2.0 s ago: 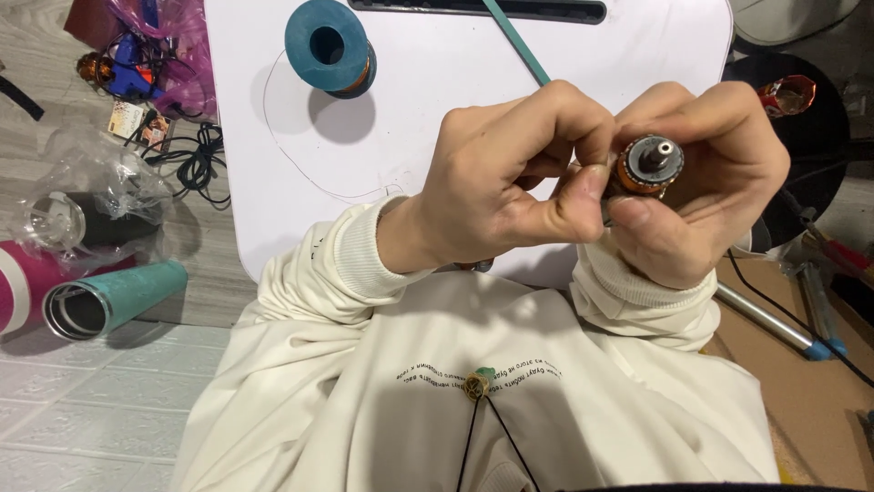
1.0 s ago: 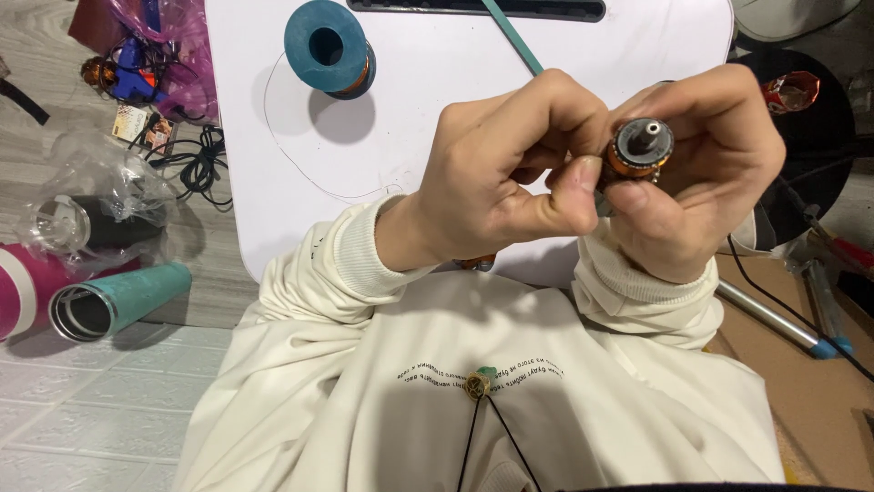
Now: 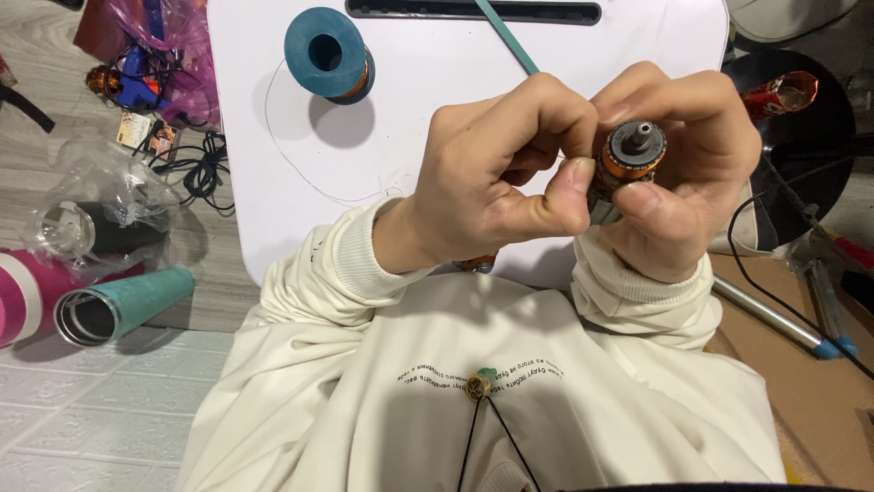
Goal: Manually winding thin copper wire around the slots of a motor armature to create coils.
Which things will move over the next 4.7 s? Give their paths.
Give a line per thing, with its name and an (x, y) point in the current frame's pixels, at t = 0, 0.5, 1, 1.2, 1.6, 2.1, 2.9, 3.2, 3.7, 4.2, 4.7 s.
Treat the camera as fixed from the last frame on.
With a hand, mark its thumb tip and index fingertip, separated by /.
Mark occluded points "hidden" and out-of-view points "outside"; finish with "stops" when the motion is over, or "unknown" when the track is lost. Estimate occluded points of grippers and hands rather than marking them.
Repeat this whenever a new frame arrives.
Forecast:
motor armature with copper windings: (627, 159) (623, 172) (624, 176) (627, 175) (623, 170) (630, 176) (638, 188) (628, 186) (614, 152) (619, 163) (625, 169)
thin copper wire strand: (590, 157) (589, 161) (589, 166) (589, 167) (588, 161) (593, 168) (602, 185) (593, 176) (577, 153) (588, 163) (592, 172)
left hand: (589, 181)/(581, 158) (589, 184)/(579, 163) (591, 184)/(579, 162) (590, 183)/(580, 163) (585, 180)/(578, 158) (590, 185)/(581, 168) (598, 200)/(585, 181) (593, 191)/(580, 172) (574, 173)/(566, 151) (588, 182)/(578, 161) (592, 188)/(578, 169)
right hand: (623, 193)/(635, 122) (652, 198)/(636, 130) (643, 197)/(644, 137) (639, 201)/(642, 135) (623, 193)/(656, 120) (643, 203)/(638, 134) (636, 219)/(639, 153) (607, 212)/(643, 128) (592, 188)/(650, 122) (642, 190)/(633, 121) (640, 193)/(655, 134)

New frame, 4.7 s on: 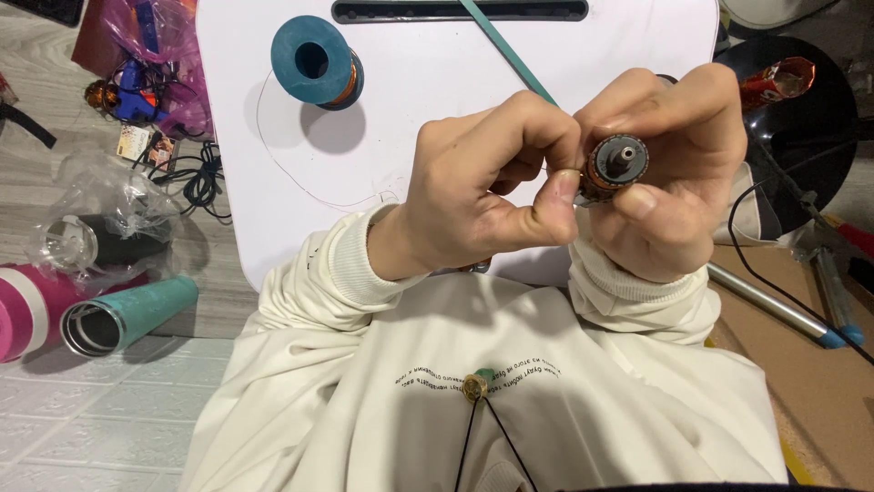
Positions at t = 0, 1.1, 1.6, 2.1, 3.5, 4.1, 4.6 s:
motor armature with copper windings: (612, 167) (610, 171) (614, 176) (616, 178) (599, 150) (609, 169) (613, 171)
thin copper wire strand: (578, 171) (582, 173) (584, 179) (583, 180) (564, 160) (580, 177) (577, 182)
left hand: (578, 187)/(562, 169) (580, 192)/(569, 172) (585, 195)/(568, 177) (584, 193)/(568, 179) (561, 178)/(553, 157) (584, 190)/(569, 175) (573, 192)/(565, 178)
right hand: (627, 191)/(640, 130) (622, 198)/(623, 129) (627, 202)/(631, 139) (629, 205)/(621, 145) (577, 183)/(623, 114) (627, 200)/(610, 129) (628, 197)/(620, 128)

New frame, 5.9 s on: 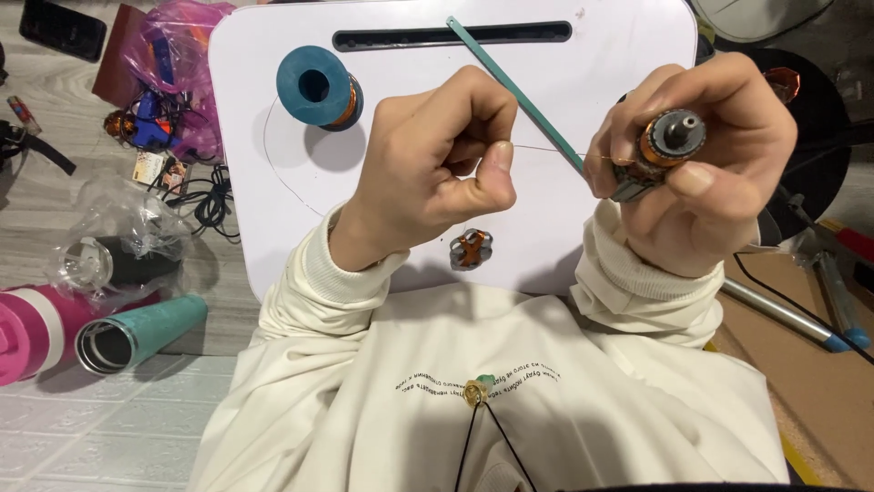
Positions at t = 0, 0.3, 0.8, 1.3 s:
motor armature with copper windings: (657, 153) (636, 144) (580, 96) (565, 81)
thin copper wire strand: (526, 146) (514, 131) (467, 56) (447, 65)
left hand: (500, 159)/(497, 142) (493, 145)/(489, 128) (455, 67)/(450, 63) (434, 78)/(437, 67)
right hand: (682, 164)/(667, 112) (663, 146)/(648, 105) (595, 69)/(576, 46) (568, 50)/(559, 38)

